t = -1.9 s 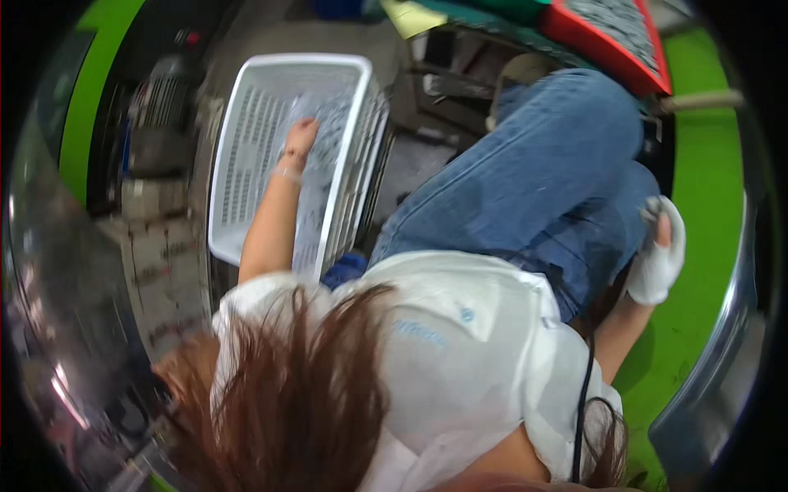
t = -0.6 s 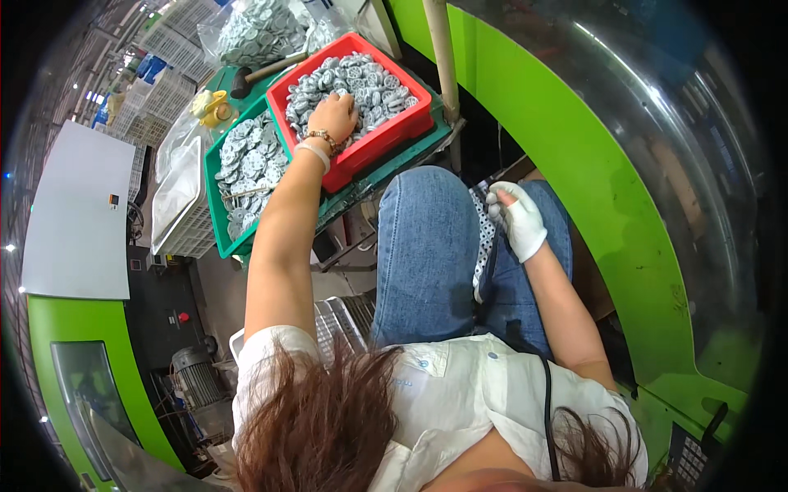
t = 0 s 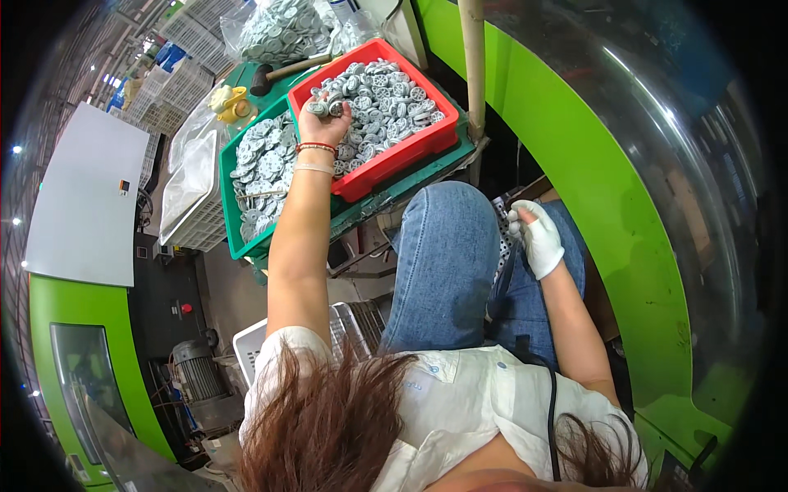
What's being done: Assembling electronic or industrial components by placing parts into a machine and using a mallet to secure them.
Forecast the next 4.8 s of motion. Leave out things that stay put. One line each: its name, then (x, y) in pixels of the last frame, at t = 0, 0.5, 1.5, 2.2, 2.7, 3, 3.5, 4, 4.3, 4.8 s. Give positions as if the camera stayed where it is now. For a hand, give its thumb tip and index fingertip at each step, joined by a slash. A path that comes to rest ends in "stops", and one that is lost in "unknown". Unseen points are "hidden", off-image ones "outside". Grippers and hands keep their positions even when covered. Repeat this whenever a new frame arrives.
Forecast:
green sliding machine door: (628, 197) (628, 197) (628, 197) (666, 255) (569, 106) (539, 80) stops
handful of small grey wheels: (325, 106) (330, 106) (319, 115) (434, 135) (511, 163) (505, 156) (518, 166) (531, 216) stops
small grey wheel: hidden hidden hidden hidden (534, 149) (529, 141) (571, 145) (580, 169) (579, 177) hidden
left hand: (312, 97)/(324, 92) (308, 100)/(320, 91) (300, 108)/(305, 101) (418, 80)/(441, 83) (513, 111)/(523, 124) (502, 107)/(513, 110) (530, 124)/(537, 125) (563, 164)/(573, 180) (566, 171)/(571, 195) (556, 175)/(565, 189)

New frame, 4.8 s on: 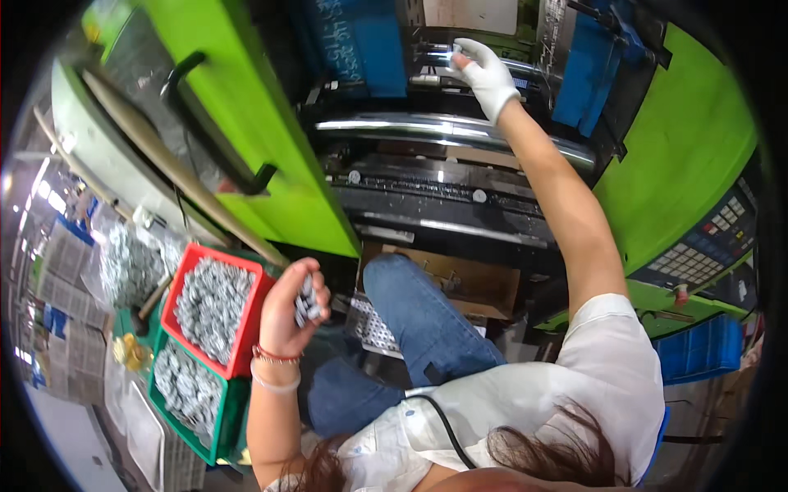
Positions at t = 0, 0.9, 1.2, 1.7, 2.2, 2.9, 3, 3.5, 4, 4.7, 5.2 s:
handful of small grey wheels: (307, 303) (346, 267) (350, 265) (352, 260) (383, 188) (375, 187) (374, 187) (374, 184) (379, 196) stops
small grey wheel: (457, 52) outside outside hidden hidden hidden hidden hidden hidden hidden hidden
small grey wheel: hidden hidden hidden hidden hidden (375, 152) (377, 154) (374, 148) (426, 9) (410, 5) hidden
left hand: (300, 267)/(315, 267) (358, 255)/(365, 258) (359, 252)/(366, 257) (364, 247)/(370, 250) (377, 160)/(376, 157) (361, 153)/(383, 165) (363, 154)/(382, 165) (366, 154)/(379, 164) (372, 167)/(387, 172) (374, 170)/(389, 174) (381, 171)/(395, 176)
right hand: (452, 53)/(454, 43) outside outside outside (391, 127)/(382, 129) (386, 153)/(373, 147) (389, 155)/(370, 147) (387, 150)/(368, 144) (423, 12)/(424, 6) (408, 9)/(410, 5) (422, 25)/(416, 5)

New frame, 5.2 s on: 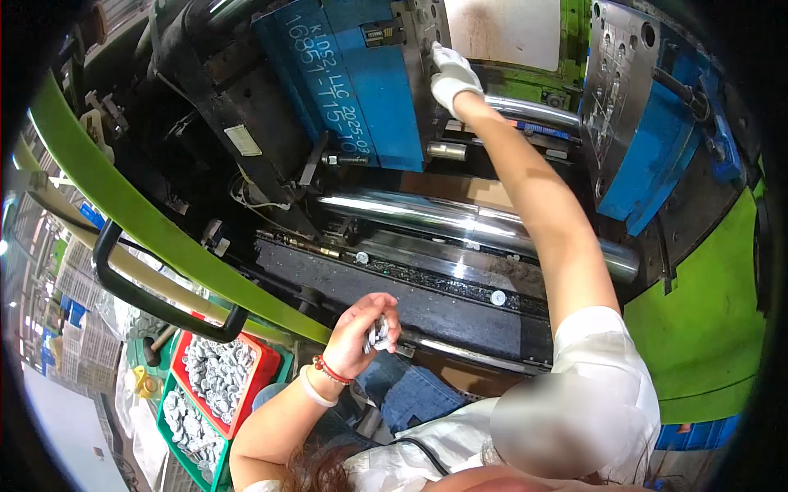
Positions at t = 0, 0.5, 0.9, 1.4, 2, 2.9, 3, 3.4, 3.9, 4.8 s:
small grey wheel: hidden hidden (376, 303) (374, 285) (454, 76) (437, 69) (437, 69) hidden hidden hidden
left hand: (379, 297)/(396, 301) (349, 281)/(377, 278) (342, 277)/(366, 273) (362, 285)/(377, 298) (367, 289)/(389, 283) (370, 290)/(387, 281) (371, 291)/(388, 282) (373, 292)/(389, 284) (351, 283)/(389, 290) (362, 278)/(380, 297)
right hand: (446, 71)/(440, 43) (383, 320)/(391, 305) (380, 323)/(376, 296) (379, 293)/(369, 273) (454, 82)/(456, 68) (437, 74)/(441, 61) (436, 74)/(441, 61) (434, 76)/(435, 65) (371, 284)/(369, 269) (376, 285)/(370, 263)

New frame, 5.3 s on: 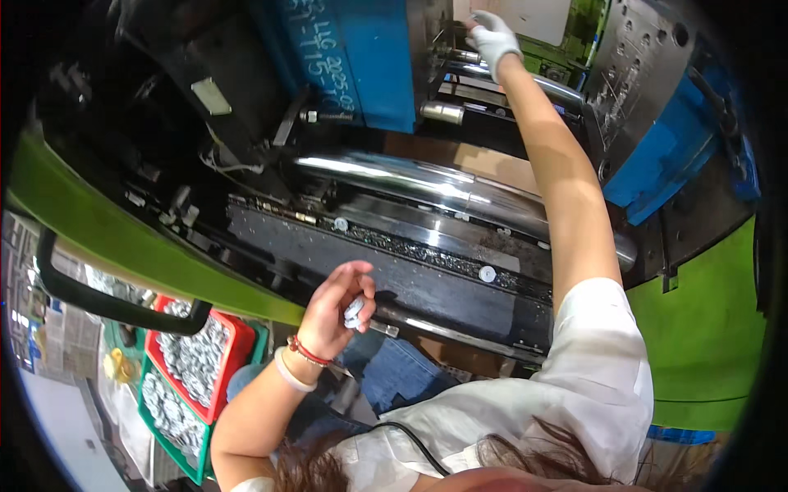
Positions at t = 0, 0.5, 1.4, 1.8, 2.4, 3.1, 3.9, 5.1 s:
handful of small grey wheels: (355, 312) (353, 312) (359, 310) (366, 277) (354, 274) (362, 278) (370, 281) hidden
small grey wheel: (469, 21) (445, 20) hidden hidden hidden hidden hidden hidden
small grey wheel: hidden hidden hidden hidden (357, 236) (358, 258) outside outside
left hand: (345, 266)/(368, 269) (345, 267)/(366, 272) (352, 268)/(370, 272) (355, 265)/(353, 242) (344, 255)/(357, 247) (345, 255)/(364, 257) (361, 265)/(377, 259) (373, 280)/(380, 257)
right hand: (471, 25)/(472, 13) (440, 22)/(439, 18) (450, 41)/(448, 23) (373, 251)/(368, 231) (357, 241)/(363, 230) (362, 268)/(350, 244) outside outside

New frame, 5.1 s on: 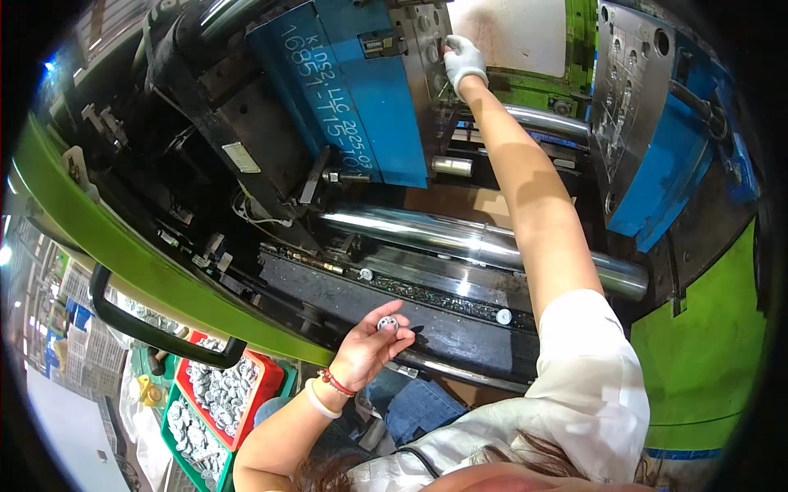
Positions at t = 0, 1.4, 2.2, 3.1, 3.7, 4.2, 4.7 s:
small grey wheel: (388, 325) (386, 304) (444, 20) (446, 15) (445, 15) (440, 14) hidden
left hand: (393, 326)/(400, 304) (375, 308)/(376, 294) unknown
right hand: (445, 47)/(449, 38) (392, 321)/(376, 295) (440, 24)/(443, 18) (446, 18)/(446, 12) (444, 18)/(446, 11) (438, 19)/(443, 12) (450, 29)/(445, 12)

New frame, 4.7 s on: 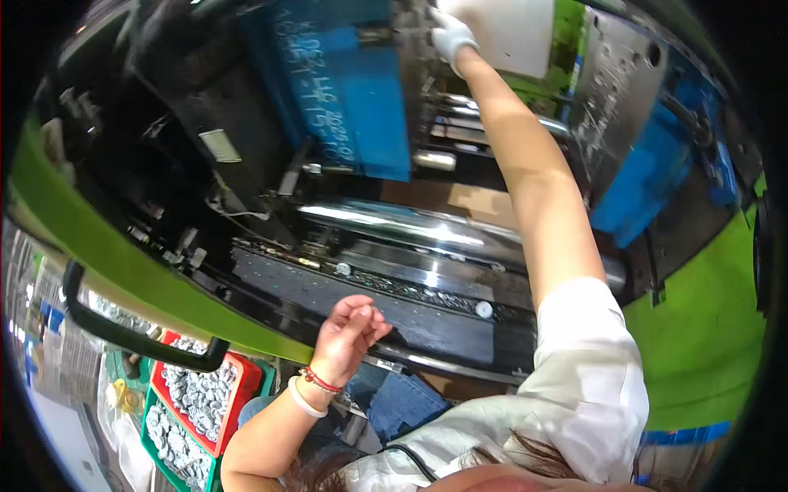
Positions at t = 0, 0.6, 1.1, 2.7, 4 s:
large grey disc with holes: hidden hidden hidden (171, 421) (297, 418)
large grey disc with holes: hidden hidden hidden (170, 424) (284, 426)
left hand: (363, 313)/(367, 303) (401, 330)/(410, 320) (221, 416)/(216, 406) (179, 428)/(180, 426) (284, 417)/(299, 424)
right hand: (428, 25)/(425, 9) (473, 93)/(473, 78) (469, 156)/(455, 144) (400, 381)/(382, 362) (307, 447)/(287, 389)

